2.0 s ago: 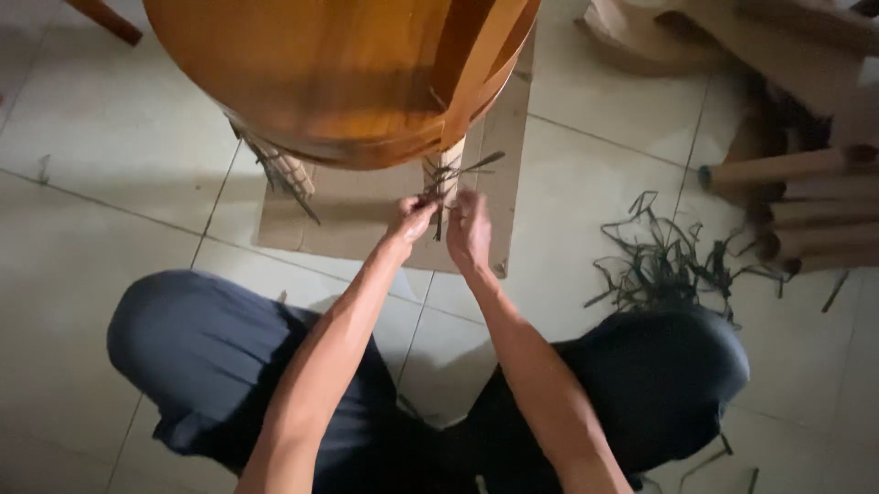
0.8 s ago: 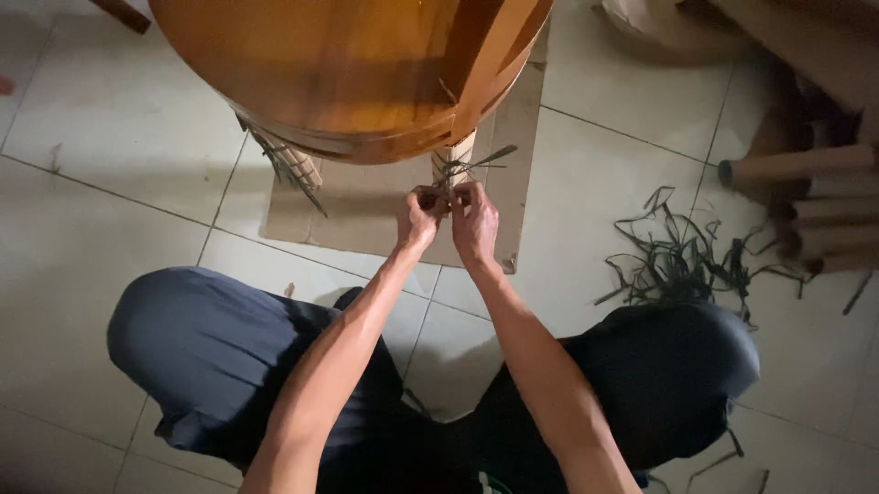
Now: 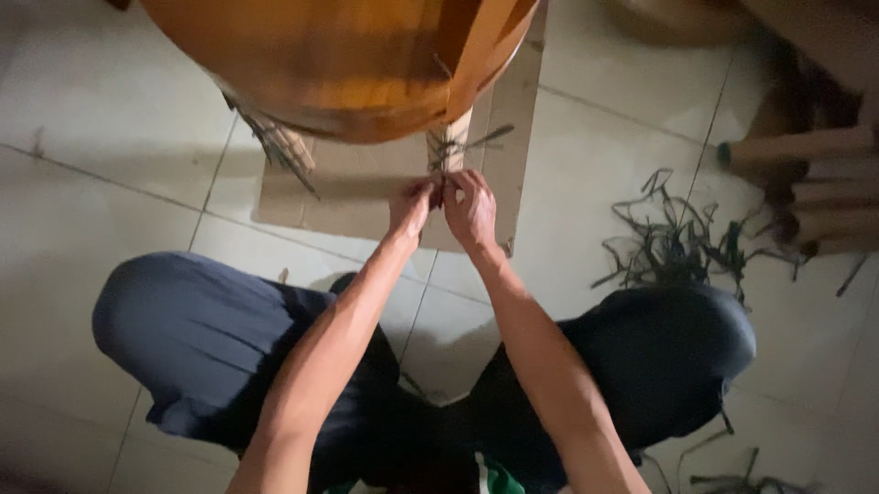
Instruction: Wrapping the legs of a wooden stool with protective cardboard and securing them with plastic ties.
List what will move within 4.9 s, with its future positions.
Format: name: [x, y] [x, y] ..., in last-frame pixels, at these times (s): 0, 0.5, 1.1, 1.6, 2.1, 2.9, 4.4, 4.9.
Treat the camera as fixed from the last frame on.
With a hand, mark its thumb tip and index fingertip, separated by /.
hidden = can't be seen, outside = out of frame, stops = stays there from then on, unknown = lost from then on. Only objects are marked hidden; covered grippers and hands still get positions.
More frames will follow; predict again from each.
black plastic tie: [439, 184] [445, 182] [447, 181] [456, 193] stops
black plastic tie: hidden hidden hidden hidden hidden [687, 308] [462, 201] [451, 221]
left hand: [439, 182]/[440, 188] [442, 183]/[440, 178] [434, 180]/[431, 182] [431, 188]/[422, 182] [423, 254]/[432, 246] [404, 291]/[404, 285] [420, 197]/[421, 200] [438, 215]/[436, 219]
right hand: [444, 184]/[443, 182] [451, 177]/[445, 181] [463, 183]/[463, 186] [511, 181]/[506, 185] [467, 246]/[468, 240] [682, 301]/[676, 307] [482, 202]/[482, 208] [468, 226]/[465, 230]

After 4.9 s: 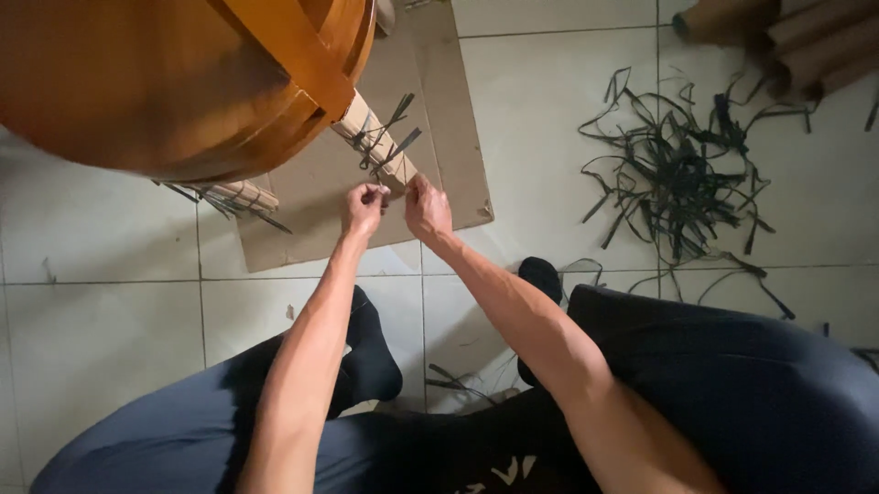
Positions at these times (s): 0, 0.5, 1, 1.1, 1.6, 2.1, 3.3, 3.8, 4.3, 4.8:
left hand: [384, 187]/[385, 192] [400, 182]/[398, 188] [398, 181]/[394, 188] [393, 181]/[390, 188] [386, 194]/[385, 196] [386, 193]/[387, 196] [384, 185]/[386, 197] [385, 188]/[385, 202] [390, 185]/[381, 198] [370, 206]/[365, 218]
right hand: [409, 189]/[408, 194] [389, 213]/[387, 220] [411, 186]/[408, 190] [411, 182]/[408, 187] [391, 189]/[393, 197] [391, 211]/[396, 210] [394, 196]/[387, 195] [403, 183]/[399, 187] [420, 163]/[409, 169] [421, 148]/[415, 155]

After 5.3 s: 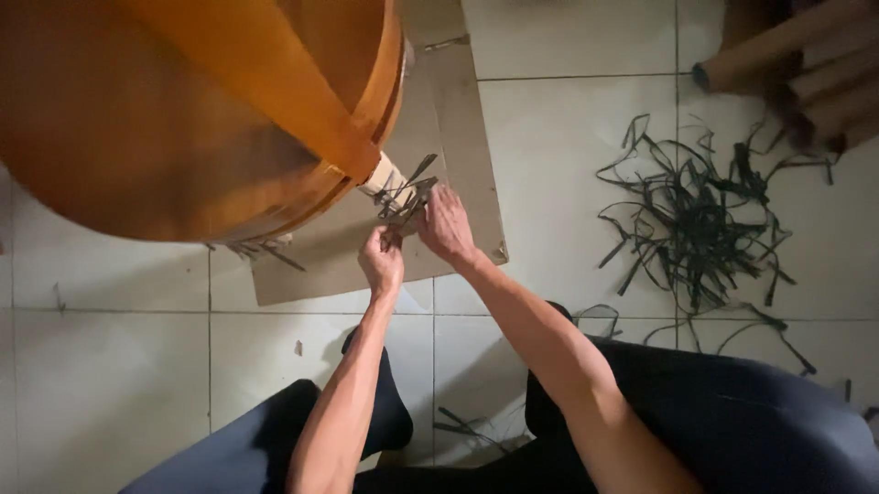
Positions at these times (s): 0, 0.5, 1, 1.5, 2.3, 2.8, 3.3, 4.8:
left hand: [395, 234]/[395, 231] [392, 232]/[394, 231] [395, 234]/[395, 242] [403, 231]/[405, 235] [415, 214]/[405, 216] [412, 219]/[405, 220] [411, 215]/[397, 218] [404, 222]/[403, 215]
right hand: [424, 203]/[427, 184] [419, 222]/[426, 229] [425, 216]/[422, 223] [424, 220]/[417, 226] [424, 224]/[419, 231] [412, 218]/[421, 209] [413, 220]/[413, 222] [410, 217]/[407, 217]

